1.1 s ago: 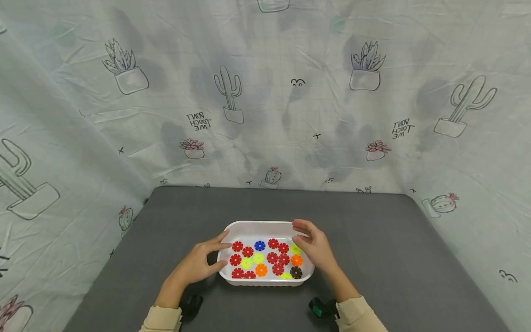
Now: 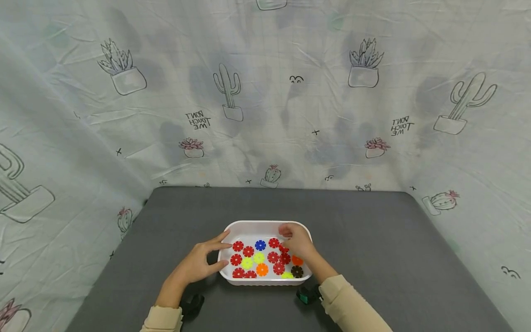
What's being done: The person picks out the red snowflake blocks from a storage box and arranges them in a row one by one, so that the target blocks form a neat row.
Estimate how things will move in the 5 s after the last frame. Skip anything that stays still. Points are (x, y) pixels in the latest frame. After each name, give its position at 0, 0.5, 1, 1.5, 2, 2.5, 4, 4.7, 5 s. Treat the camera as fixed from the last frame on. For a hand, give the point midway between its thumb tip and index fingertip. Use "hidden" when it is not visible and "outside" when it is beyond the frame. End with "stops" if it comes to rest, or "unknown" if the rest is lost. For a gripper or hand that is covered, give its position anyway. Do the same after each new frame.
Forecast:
red snowflake block: (283, 248) (283, 248) (282, 248) (282, 247) (282, 245) (282, 244) (295, 227) (327, 223) (330, 225)
right hand: (278, 238) (281, 245) (281, 246) (280, 249) (279, 248) (278, 248) (291, 228) (325, 224) (329, 226)

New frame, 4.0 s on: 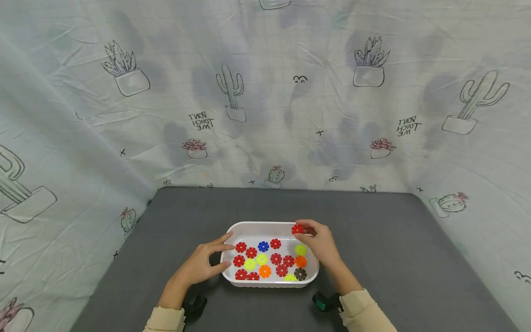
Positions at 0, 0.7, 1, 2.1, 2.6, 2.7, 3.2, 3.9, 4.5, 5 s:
red snowflake block: (298, 229) (331, 225) (334, 227) (331, 230) stops
right hand: (294, 230) (329, 226) (333, 228) (332, 226) (315, 226) (311, 227) (286, 238) (279, 258) (282, 265) (284, 266)

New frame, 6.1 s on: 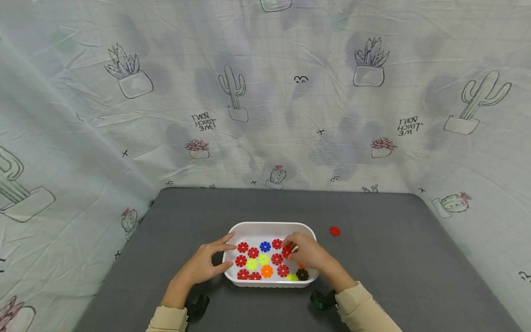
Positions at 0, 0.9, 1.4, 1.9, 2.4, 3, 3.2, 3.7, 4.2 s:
red snowflake block: (287, 252) (317, 228) (339, 227) (348, 229) stops
right hand: (283, 256) (315, 230) (338, 228) (347, 229) (346, 229) (346, 229) (346, 228) (330, 223) (304, 228)

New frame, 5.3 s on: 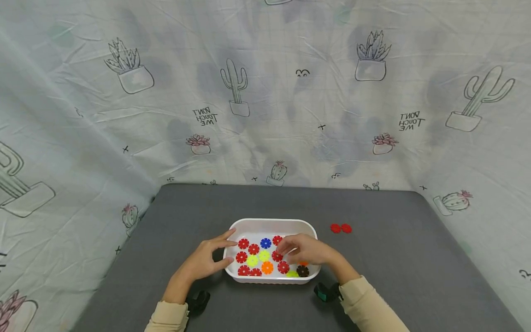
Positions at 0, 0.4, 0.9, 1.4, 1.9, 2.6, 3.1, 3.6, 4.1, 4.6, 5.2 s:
red snowflake block: (283, 267) (283, 267) (282, 266) (283, 266) (284, 266) (282, 264) (289, 249) (312, 236) (338, 226) (357, 224) (359, 227)
right hand: (279, 259) (279, 269) (280, 269) (279, 269) (280, 270) (277, 268) (287, 253) (312, 238) (339, 229) (356, 226) (359, 227)

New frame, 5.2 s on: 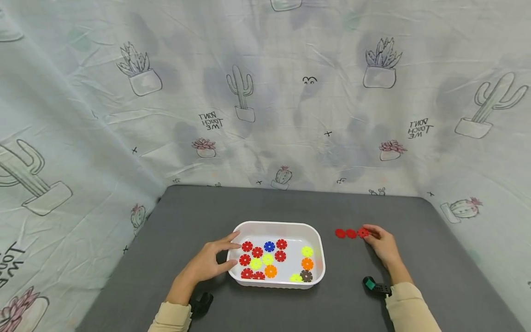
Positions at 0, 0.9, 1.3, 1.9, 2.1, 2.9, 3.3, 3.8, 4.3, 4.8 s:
right hand: (364, 232) (363, 232) (343, 228) (294, 235) (283, 236) (272, 250) (273, 255) (273, 259) stops

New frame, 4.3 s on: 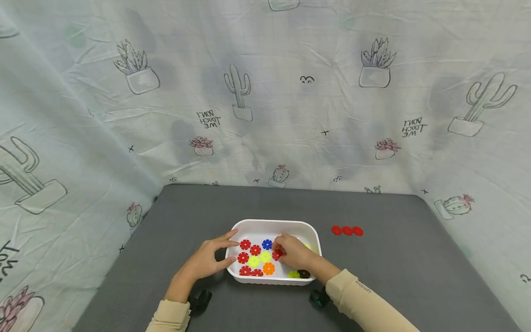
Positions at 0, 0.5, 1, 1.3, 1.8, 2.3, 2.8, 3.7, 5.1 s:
red snowflake block: (277, 255) (278, 252) (275, 244) (276, 238) (289, 230) (332, 219) (360, 224) (370, 230) hidden
right hand: (272, 258) (272, 258) (272, 246) (272, 240) (287, 231) (331, 222) (359, 225) (370, 231) (358, 224)

